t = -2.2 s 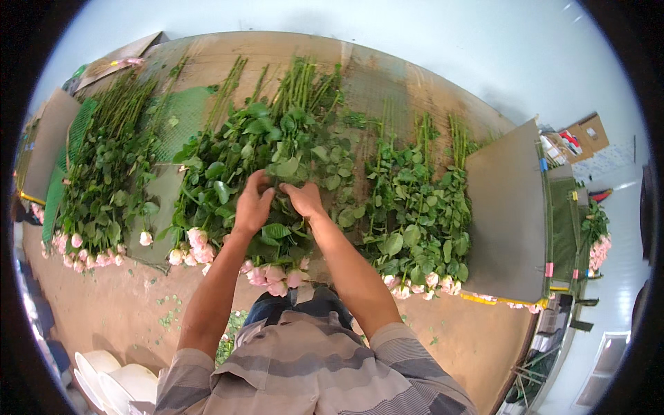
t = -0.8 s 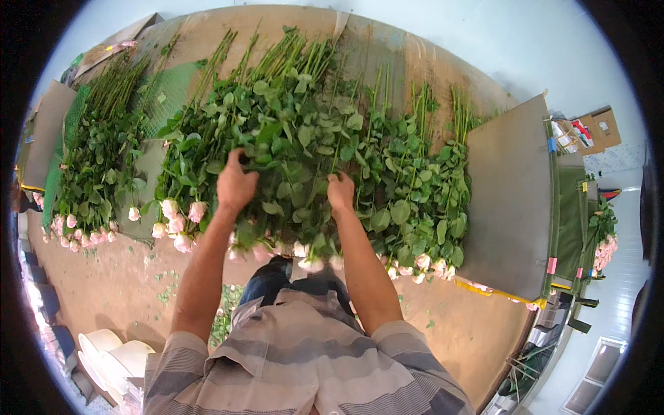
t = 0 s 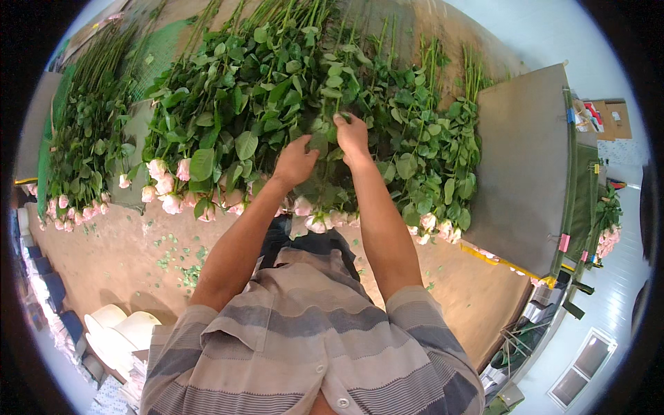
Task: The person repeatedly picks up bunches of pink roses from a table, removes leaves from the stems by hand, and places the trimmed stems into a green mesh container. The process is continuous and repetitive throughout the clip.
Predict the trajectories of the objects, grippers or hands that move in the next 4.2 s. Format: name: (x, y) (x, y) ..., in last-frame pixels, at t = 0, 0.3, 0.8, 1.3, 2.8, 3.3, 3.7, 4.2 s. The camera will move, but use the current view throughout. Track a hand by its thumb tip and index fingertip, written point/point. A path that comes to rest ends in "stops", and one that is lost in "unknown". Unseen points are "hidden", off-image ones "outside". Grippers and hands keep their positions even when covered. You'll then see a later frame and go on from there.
handful of leafy pink roses: (327, 124) (322, 125) (327, 124) (349, 111) (333, 116) (354, 124) (399, 133) hidden
left hand: (315, 150)/(310, 139) (305, 164)/(297, 148) (303, 169)/(297, 153) (302, 169)/(292, 152) (318, 160)/(323, 149) (347, 164)/(349, 153) (392, 170)/(392, 158) (392, 174)/(392, 165)
right hand: (337, 115)/(345, 113) (336, 117)/(346, 112) (342, 117)/(349, 113) (374, 110)/(375, 106) (400, 176)/(406, 163) (419, 152)/(424, 150) (421, 150)/(426, 145) (427, 152)/(428, 147)

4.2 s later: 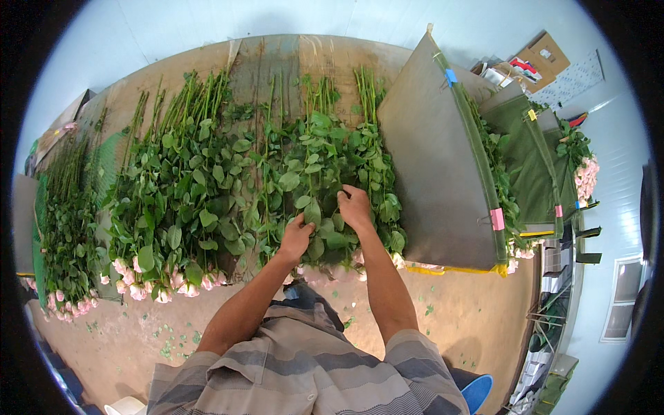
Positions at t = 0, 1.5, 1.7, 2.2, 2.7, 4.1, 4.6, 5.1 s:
large bunch of pink roses: (326, 176) (322, 176) (320, 173) (322, 171) (334, 174) (67, 371) hidden (27, 225)
left hand: (313, 224)/(313, 215) (309, 223)/(307, 205) (306, 222)/(302, 207) (295, 221)/(290, 199) (288, 227)/(286, 201) (99, 390)/(92, 385) unknown
right hand: (340, 190)/(343, 184) (305, 198)/(340, 180) (308, 198)/(346, 182) (313, 201)/(341, 189) (329, 191)/(340, 190) (113, 365)/(106, 349) (132, 321)/(136, 313) (138, 316)/(143, 314)

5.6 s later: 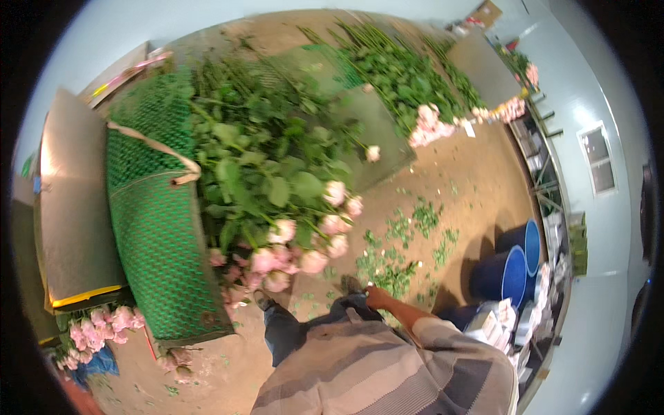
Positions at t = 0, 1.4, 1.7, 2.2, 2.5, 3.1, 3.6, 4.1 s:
thin bunch of pale pink roses: (429, 76) (429, 76) (429, 76) (414, 80) (418, 78) (428, 79) stops
handful of leafy pink roses: hidden hidden hidden hidden hidden (428, 63) (408, 72) (418, 62)
right hand: (367, 296)/(362, 287) (462, 154)/(460, 149) (448, 96)/(450, 89) (424, 99)/(424, 88) (431, 96)/(431, 87) (439, 87)/(442, 80) (403, 89)/(398, 89) (415, 75)/(407, 76)

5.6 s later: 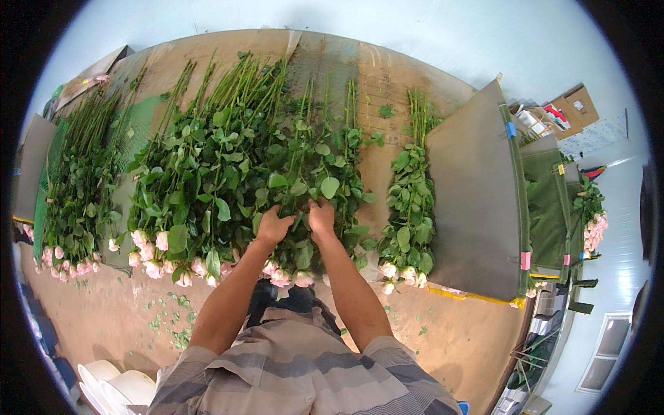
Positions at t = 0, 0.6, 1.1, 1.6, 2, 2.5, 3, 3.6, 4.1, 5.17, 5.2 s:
handful of leafy pink roses: (301, 187) (297, 196) (286, 183) (299, 181) (300, 185) (310, 188) (312, 193) (317, 187) (323, 181) hidden hidden
few long-stemmed pink roses: hidden hidden hidden hidden hidden hidden hidden (270, 171) (274, 176) (313, 188) (313, 188)
left hand: (296, 217)/(283, 207) (280, 204)/(267, 202) (280, 209)/(273, 202) (299, 210)/(287, 202) (293, 211)/(294, 210) (293, 216)/(291, 210) (298, 223)/(297, 212) (287, 213)/(284, 202) (265, 199)/(265, 195) (289, 226)/(282, 215) (289, 226)/(281, 215)
right hand: (312, 200)/(319, 196) (338, 192)/(336, 190) (364, 207)/(367, 203) (367, 205)/(374, 199) (302, 214)/(310, 210) (316, 211)/(319, 211) (317, 211)/(322, 211) (313, 206)/(319, 200) (279, 181)/(287, 178) (316, 206)/(324, 200) (316, 206)/(324, 200)

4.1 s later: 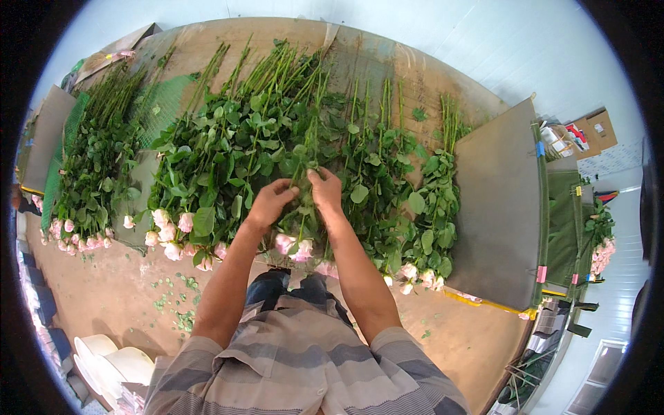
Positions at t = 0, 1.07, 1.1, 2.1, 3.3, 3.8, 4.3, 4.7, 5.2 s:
few long-stemmed pink roses: (306, 166) (342, 182) (342, 182) (344, 177) (344, 177) (344, 177) (344, 177) hidden hidden
single long-stemmed rose: hidden (350, 178) (350, 178) (454, 195) hidden hidden hidden hidden hidden
small bunch of pink roses: hidden hidden hidden hidden (267, 172) (282, 171) (302, 172) (301, 181) (300, 184)
left hand: (296, 189)/(295, 184) (315, 217)/(308, 205) (315, 218)/(307, 205) (303, 220)/(299, 205) (246, 185)/(249, 179) (250, 185)/(245, 179) (291, 218)/(283, 205) (288, 217)/(283, 207) (284, 210)/(285, 202)
right hand: (311, 172)/(317, 169) (344, 201)/(352, 195) (344, 201)/(352, 196) (452, 230)/(451, 216) (290, 178)/(294, 177) (289, 179)/(299, 177) (301, 178)/(305, 177) (303, 184)/(307, 181) (300, 203)/(308, 199)

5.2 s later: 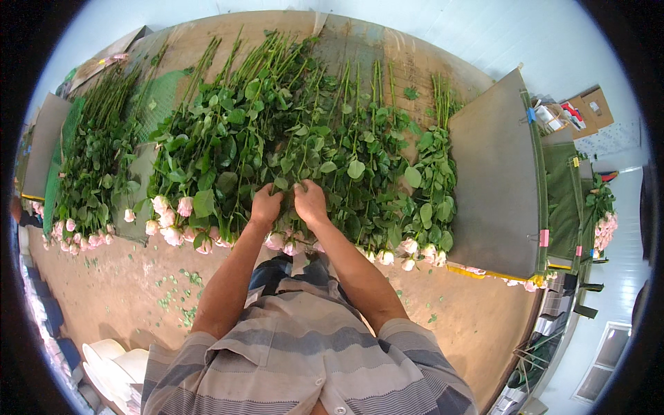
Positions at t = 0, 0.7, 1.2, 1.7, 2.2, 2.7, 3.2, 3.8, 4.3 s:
small bunch of pink roses: (296, 166) (315, 169) (342, 158) (587, 205) hidden hidden hidden hidden hidden
small bunch of pink roses: hidden hidden hidden hidden (254, 147) (251, 151) (248, 150) (295, 146) (311, 151)
left hand: (281, 192)/(283, 184) (291, 196)/(292, 191) (332, 208)/(326, 177) (311, 195)/(308, 174) (258, 180)/(244, 168) (245, 167)/(246, 154) (230, 160)/(229, 152) (284, 163)/(280, 155) (294, 172)/(292, 166)
right hand: (297, 184)/(304, 180) (318, 184)/(317, 181) (340, 182)/(343, 172) (582, 226)/(581, 209) (572, 259)/(575, 249) (266, 161)/(272, 159) (274, 156)/(277, 155) (337, 175)/(348, 169) (334, 174)/(343, 171)

